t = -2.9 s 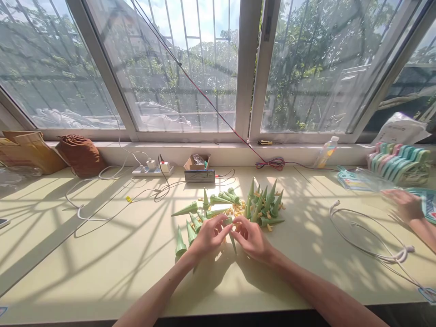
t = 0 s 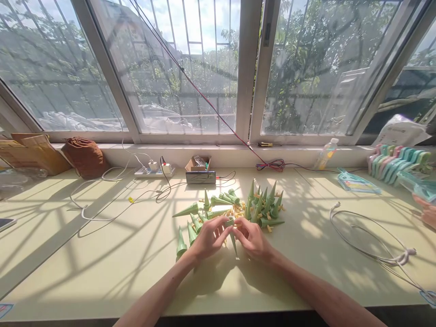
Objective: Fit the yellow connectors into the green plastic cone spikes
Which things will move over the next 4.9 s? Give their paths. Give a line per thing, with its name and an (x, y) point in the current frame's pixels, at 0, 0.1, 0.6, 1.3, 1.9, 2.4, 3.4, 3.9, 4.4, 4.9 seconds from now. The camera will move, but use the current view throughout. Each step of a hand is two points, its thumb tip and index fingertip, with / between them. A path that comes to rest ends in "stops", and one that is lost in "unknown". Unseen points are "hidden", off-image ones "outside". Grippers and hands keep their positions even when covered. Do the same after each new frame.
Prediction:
right hand: (232, 230)/(233, 230) (233, 230)/(233, 230) (233, 231)/(233, 231) (232, 232)/(233, 233) (232, 232)/(233, 235) (232, 232)/(233, 235) (232, 233)/(237, 238) stops

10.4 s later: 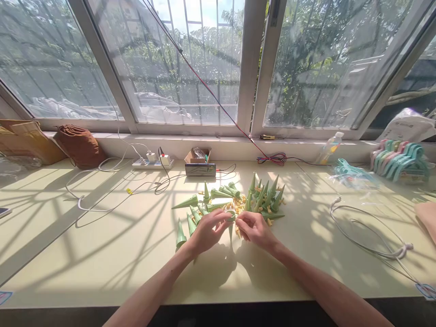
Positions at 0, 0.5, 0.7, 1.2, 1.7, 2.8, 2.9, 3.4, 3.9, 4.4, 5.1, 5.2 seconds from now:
left hand: (229, 221)/(232, 222) (230, 215)/(227, 218) (231, 215)/(226, 221) (234, 223)/(233, 219) (234, 231)/(235, 225) (234, 221)/(232, 224) (236, 225)/(233, 224) (228, 215)/(224, 224) (231, 218)/(229, 224) (229, 223)/(232, 223) (233, 221)/(231, 221) (234, 221)/(231, 221)
right hand: (236, 220)/(240, 230) (235, 223)/(234, 215) (235, 223)/(235, 221) (238, 222)/(241, 229) (241, 220)/(247, 233) (239, 223)/(239, 227) (241, 222)/(240, 227) (236, 224)/(235, 225) (238, 224)/(241, 230) stops

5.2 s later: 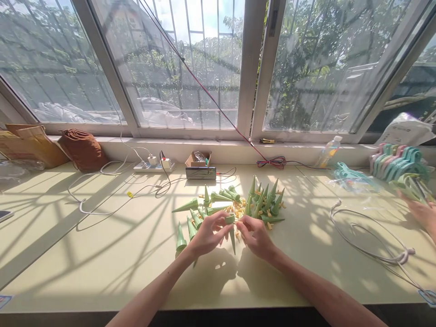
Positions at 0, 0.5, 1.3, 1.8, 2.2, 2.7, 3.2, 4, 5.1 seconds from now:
right hand: (238, 222)/(244, 234) (238, 222)/(244, 234) (237, 224)/(243, 234) (239, 226)/(246, 235) (239, 225)/(245, 235) (238, 228)/(246, 236) (237, 227)/(244, 237) (236, 226)/(243, 237) (235, 232)/(236, 236)

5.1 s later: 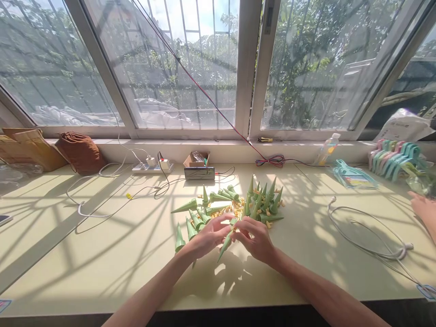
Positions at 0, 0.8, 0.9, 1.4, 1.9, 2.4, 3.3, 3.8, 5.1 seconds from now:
green plastic cone spike: (228, 237) (225, 235) (225, 235) (222, 225) (221, 224) (220, 222) (222, 224) stops
small yellow connector: hidden hidden hidden (237, 236) (233, 227) (232, 225) (232, 222) (235, 216) (240, 211)
left hand: (233, 226)/(237, 223) (231, 224)/(236, 219) (230, 226)/(235, 219) (228, 222)/(226, 209) (229, 221)/(226, 209) (228, 216)/(223, 207) (224, 211)/(219, 212) (227, 214)/(221, 215) (225, 215)/(221, 217)
right hand: (233, 232)/(234, 235) (236, 230)/(231, 226) (238, 226)/(232, 223) (237, 221)/(235, 223) (234, 233)/(232, 232) (235, 230)/(234, 237) (234, 227)/(234, 230) (236, 220)/(235, 220) (243, 215)/(240, 214)

